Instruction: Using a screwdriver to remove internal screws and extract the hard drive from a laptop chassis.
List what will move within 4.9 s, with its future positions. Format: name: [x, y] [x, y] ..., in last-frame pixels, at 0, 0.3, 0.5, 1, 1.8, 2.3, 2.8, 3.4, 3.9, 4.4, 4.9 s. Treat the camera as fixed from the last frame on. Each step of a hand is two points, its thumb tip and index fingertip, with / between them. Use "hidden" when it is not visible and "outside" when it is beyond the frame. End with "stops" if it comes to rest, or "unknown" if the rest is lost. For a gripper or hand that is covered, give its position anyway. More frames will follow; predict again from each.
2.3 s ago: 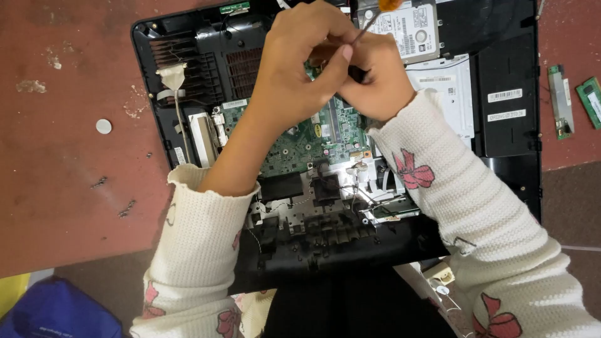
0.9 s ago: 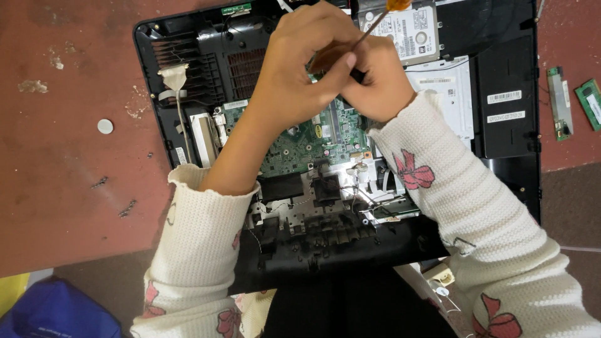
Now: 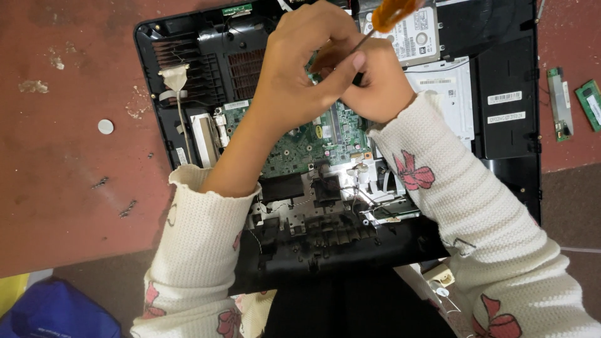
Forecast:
large screwdriver with translucent orange handle: [377, 26] [339, 11] [345, 11] [365, 10] [393, 7] outside outside [478, 12] outside outside outside
left hand: [359, 50]/[353, 52] [356, 40]/[324, 46] [353, 38]/[333, 40] [359, 43]/[334, 49] [352, 48]/[355, 47] [348, 51]/[346, 41] [326, 79]/[332, 70] [294, 85]/[321, 80] [306, 89]/[320, 77] [311, 101]/[324, 77] [327, 99]/[326, 82]
right hand: [333, 71]/[317, 74] [335, 73]/[323, 72] [336, 67]/[319, 74] [334, 69]/[318, 66] [336, 68]/[327, 75] [392, 48]/[352, 35] [335, 54]/[339, 51] [370, 55]/[370, 56] [389, 39]/[388, 40] [520, 10]/[520, 10] outside

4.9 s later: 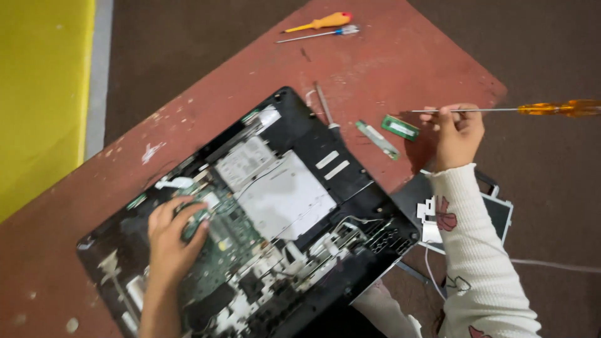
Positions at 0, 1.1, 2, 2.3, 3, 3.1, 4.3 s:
large screwdriver with translucent orange handle: [521, 110] [457, 106] [483, 120] [359, 133] [272, 154] [273, 157] [213, 143]
small wireless card with white label: [211, 199] [211, 199] [211, 199] [211, 199] [211, 199] [211, 199] [187, 194]
left hand: [206, 221]/[207, 209] [207, 222]/[205, 207] [209, 223]/[198, 198] [215, 211]/[204, 198] [207, 217]/[194, 200] [202, 215]/[190, 200] [183, 213]/[160, 203]
right hand: [444, 104]/[450, 111] [395, 102]/[399, 103] [414, 90]/[422, 96] [254, 138]/[262, 148] [226, 183]/[226, 182] [226, 182]/[226, 181] [218, 193]/[215, 192]

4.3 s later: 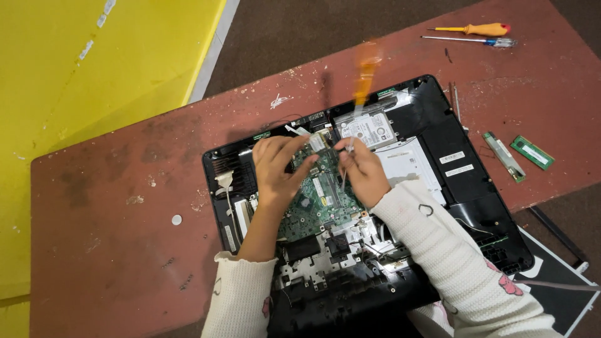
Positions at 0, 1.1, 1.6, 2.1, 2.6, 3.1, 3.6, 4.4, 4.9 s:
large screwdriver with translucent orange handle: [360, 103] [303, 136] [358, 105] [351, 107] [313, 128] [429, 63] [518, 110] [558, 119] outside
small wireless card with white label: [317, 143] [339, 158] [340, 158] [323, 152] [332, 161] [422, 120] [530, 147] [481, 159] [481, 159]
left hand: [317, 156]/[308, 138] [309, 151]/[301, 137] [334, 171]/[337, 151] [318, 154]/[317, 159] [329, 160]/[324, 171] [328, 165]/[326, 164] [324, 165]/[323, 168] [327, 167]/[323, 166] [327, 165]/[326, 164]
right hand: [344, 151]/[339, 149] [326, 183]/[322, 163] [359, 156]/[350, 141] [353, 157]/[345, 145] [333, 171]/[338, 169] [425, 127]/[417, 142] [520, 157]/[533, 157] [545, 162]/[543, 167] [585, 167]/[576, 166]

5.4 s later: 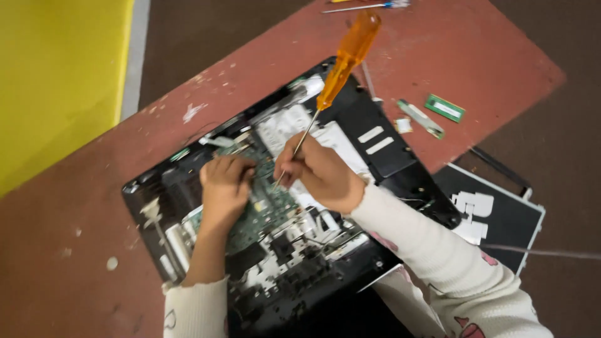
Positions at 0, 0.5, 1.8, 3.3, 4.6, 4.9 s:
large screwdriver with translucent orange handle: [321, 106] [331, 95] [293, 129] [265, 148] [267, 146] [270, 143]
left hand: [253, 171]/[253, 168] [241, 175]/[252, 165] [219, 167]/[230, 157] [233, 155]/[243, 151] [263, 161]/[253, 164] [251, 162]/[258, 163]
right hand: [278, 163]/[283, 159] [276, 126]/[282, 126] [275, 166]/[275, 168] [278, 175]/[284, 177] [269, 177]/[265, 177] [283, 164]/[280, 176]

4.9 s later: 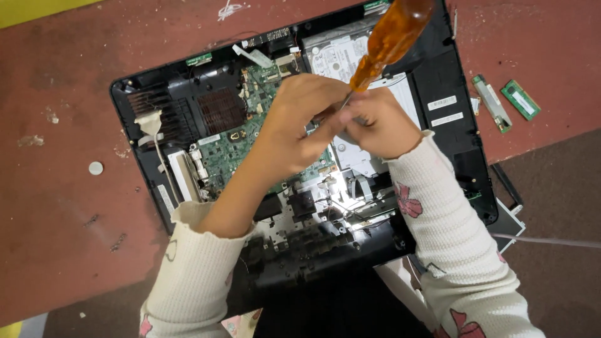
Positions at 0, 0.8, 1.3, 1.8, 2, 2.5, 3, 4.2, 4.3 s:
large screwdriver with translucent orange handle: [356, 86] [351, 85] [355, 78] [368, 88] [356, 89] [361, 86] [375, 91] [362, 90] [356, 94]
left hand: [353, 112]/[349, 113] [333, 102]/[338, 107] [339, 102]/[344, 97] [345, 106]/[353, 100] [343, 105]/[337, 106] [341, 108]/[341, 104] [345, 111]/[352, 104] [322, 109]/[330, 107] [320, 110]/[330, 106]
right hand: [344, 115]/[337, 129] [336, 125]/[344, 124] [342, 121]/[336, 113] [341, 117]/[361, 134] [332, 126]/[337, 128] [340, 122]/[337, 127] [342, 117]/[341, 129] [335, 122]/[327, 130] [335, 123]/[326, 129]

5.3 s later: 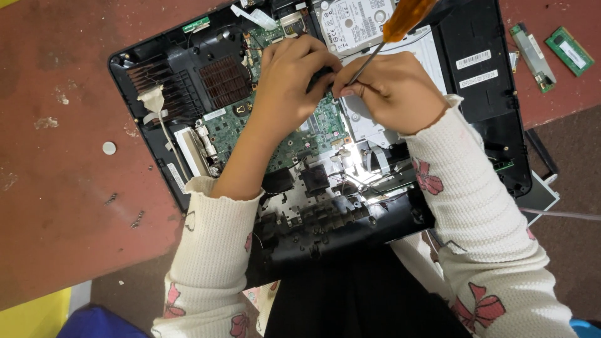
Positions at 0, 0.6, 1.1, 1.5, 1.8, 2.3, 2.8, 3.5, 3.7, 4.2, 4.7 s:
large screwdriver with translucent orange handle: [388, 38] [368, 70] [387, 40] [387, 38] [381, 50] [380, 49] [373, 71] [373, 61] [346, 77] [359, 64] [381, 66]
right hand: [349, 80]/[340, 95] [339, 99]/[341, 95] [349, 82]/[335, 87] [348, 94]/[336, 87] [339, 88]/[336, 88] [352, 84]/[330, 45] [328, 106]/[351, 90] [329, 99]/[352, 102] [330, 109]/[355, 104] [329, 103]/[340, 85] [332, 102]/[369, 100]

